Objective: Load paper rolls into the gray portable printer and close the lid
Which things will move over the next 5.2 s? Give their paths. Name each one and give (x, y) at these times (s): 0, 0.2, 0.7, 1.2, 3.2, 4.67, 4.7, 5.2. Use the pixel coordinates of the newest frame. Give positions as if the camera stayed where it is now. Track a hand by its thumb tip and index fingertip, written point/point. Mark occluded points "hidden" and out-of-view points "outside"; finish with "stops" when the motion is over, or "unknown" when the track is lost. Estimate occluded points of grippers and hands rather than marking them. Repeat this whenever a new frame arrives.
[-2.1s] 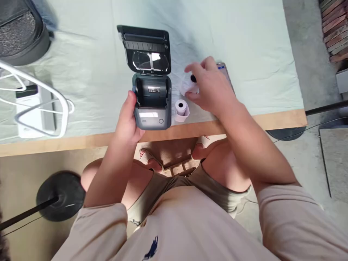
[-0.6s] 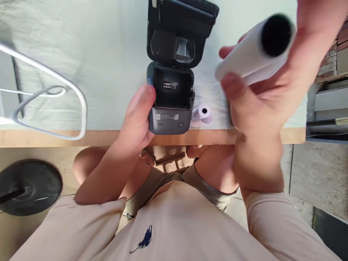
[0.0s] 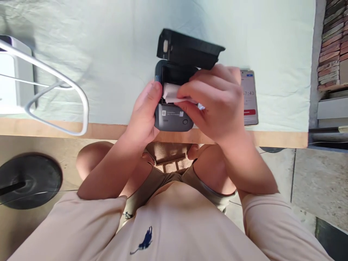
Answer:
white paper roll with wide black core: (173, 93) (172, 94) (176, 113) hidden (258, 57) hidden hidden (225, 80)
white paper roll with narrow core: (208, 113) (208, 113) (208, 113) (208, 113) (208, 113) (208, 88) (203, 89) (177, 96)
left hand: (158, 73)/(171, 88) (172, 94)/(168, 85) (176, 110)/(169, 87) (173, 99)/(173, 84) (157, 75)/(176, 78) (164, 83)/(172, 84) (164, 84)/(172, 84) (167, 89)/(175, 83)
right hand: (173, 96)/(180, 103) (171, 106)/(177, 116) (225, 69)/(224, 95) (177, 101)/(173, 78) (272, 56)/(254, 28) (204, 109)/(203, 73) (200, 110)/(194, 76) (180, 105)/(177, 108)

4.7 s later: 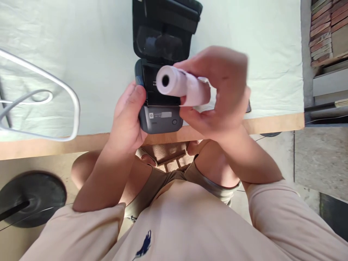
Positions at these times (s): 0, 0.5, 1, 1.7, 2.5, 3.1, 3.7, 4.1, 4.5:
gray portable printer: (160, 93) (156, 93) (161, 95) (158, 101) (158, 98) (170, 101) (150, 91) stops
white paper roll with wide black core: hidden (207, 71) (207, 71) (207, 71) (207, 71) (207, 71) (207, 71) (207, 71) (196, 72)
white paper roll with narrow core: (182, 84) (156, 96) (164, 104) hidden hidden (170, 102) (228, 69) (187, 106) (187, 106)
left hand: (140, 85)/(149, 83) (142, 89)/(152, 81) (163, 112)/(155, 87) (140, 103)/(145, 84) (137, 83)/(152, 78) (157, 100)/(164, 89) (128, 84)/(141, 75) (107, 72)/(145, 75) (114, 79)/(144, 76)
right hand: (184, 107)/(171, 70) (160, 105)/(160, 108) (206, 70)/(205, 10) (159, 109)/(153, 81) (169, 111)/(166, 65) (173, 106)/(168, 93) (214, 84)/(216, 57) (190, 105)/(188, 87) (195, 84)/(187, 65)

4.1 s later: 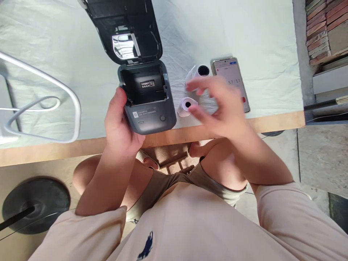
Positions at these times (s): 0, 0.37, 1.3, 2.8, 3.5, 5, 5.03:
gray portable printer: (147, 93) (148, 94) (158, 98) (155, 105) (156, 103) (154, 97) (154, 97)
white paper roll with wide black core: (199, 75) (194, 75) (166, 83) hidden hidden (220, 54) (221, 53)
left hand: (110, 79)/(145, 81) (117, 85)/(144, 81) (143, 91)/(156, 88) (148, 109)/(151, 92) (135, 88)/(152, 87) (129, 85)/(149, 84) (129, 85)/(149, 84)
right hand: (189, 107)/(186, 90) (193, 87)/(185, 69) (175, 91)/(157, 78) (163, 108)/(154, 90) (165, 108)/(166, 79) unknown

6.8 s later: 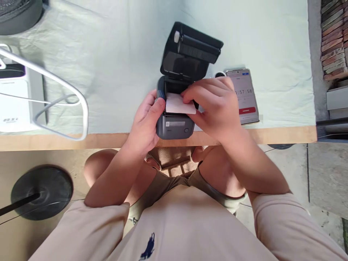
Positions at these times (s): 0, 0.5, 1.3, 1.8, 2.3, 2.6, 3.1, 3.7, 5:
gray portable printer: (176, 103) (179, 104) (173, 108) (171, 109) (173, 106) (176, 107) (186, 110) (163, 95) (174, 101)
white paper roll with wide black core: (220, 75) (220, 75) (220, 75) (220, 75) (220, 75) (220, 75) (220, 75) hidden (185, 92)
white paper roll with narrow core: (179, 103) (180, 111) hidden hidden (164, 103) (183, 105) (185, 110) (212, 98) hidden
left hand: (162, 92)/(170, 96) (177, 119)/(171, 99) (147, 87)/(168, 88) (152, 89)/(167, 93) (150, 86)/(162, 90) (159, 90)/(172, 92) (176, 104)/(180, 96) (138, 82)/(157, 89) (160, 91)/(170, 90)

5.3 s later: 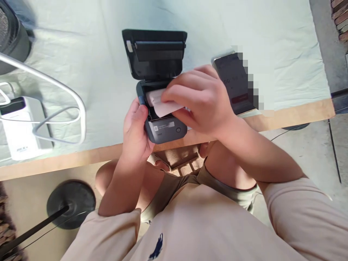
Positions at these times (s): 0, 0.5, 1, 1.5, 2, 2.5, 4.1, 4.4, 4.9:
gray portable printer: (162, 105) (157, 106) (166, 111) (165, 119) (158, 114) (156, 111) (160, 105) (160, 107) (158, 108)
white paper roll with wide black core: (160, 99) (158, 104) (168, 115) hidden hidden hidden hidden (209, 76) (209, 76)
white paper roll with narrow core: hidden hidden (200, 102) (200, 102) (200, 102) (200, 102) (200, 102) (200, 102) (197, 111)
left hand: (141, 99)/(152, 96) (146, 106)/(151, 103) (167, 123)/(161, 101) (159, 120)/(163, 107) (134, 96)/(153, 97) (140, 96)/(150, 96) (135, 95)/(156, 93) (141, 98)/(154, 96) (138, 99)/(145, 85)
right hand: (168, 102)/(161, 105) (163, 119)/(157, 118) unknown

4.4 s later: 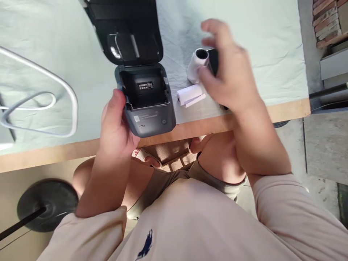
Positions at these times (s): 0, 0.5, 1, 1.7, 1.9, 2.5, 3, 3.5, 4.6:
gray portable printer: (145, 96) (144, 97) (140, 96) (147, 100) (147, 100) (154, 102) (148, 106) (145, 106) (153, 102)
white paper roll with narrow core: (190, 95) (187, 104) (207, 66) (160, 88) (157, 93) (157, 107) hidden hidden (156, 101)
left hand: (122, 84)/(138, 83) (117, 83)/(127, 70) (123, 85)/(134, 86) (130, 88)/(142, 90) (131, 89)/(139, 92) (155, 120)/(140, 81) (141, 110)/(137, 81) (144, 100)/(143, 87) (133, 86)/(146, 88)
right hand: (207, 73)/(198, 32) (193, 104)/(178, 99) (199, 77)/(199, 67) (167, 91)/(171, 93) (165, 94)/(166, 101) (186, 72)/(191, 16) (156, 107)/(144, 79) (150, 105)/(139, 79) (170, 62)/(166, 66)

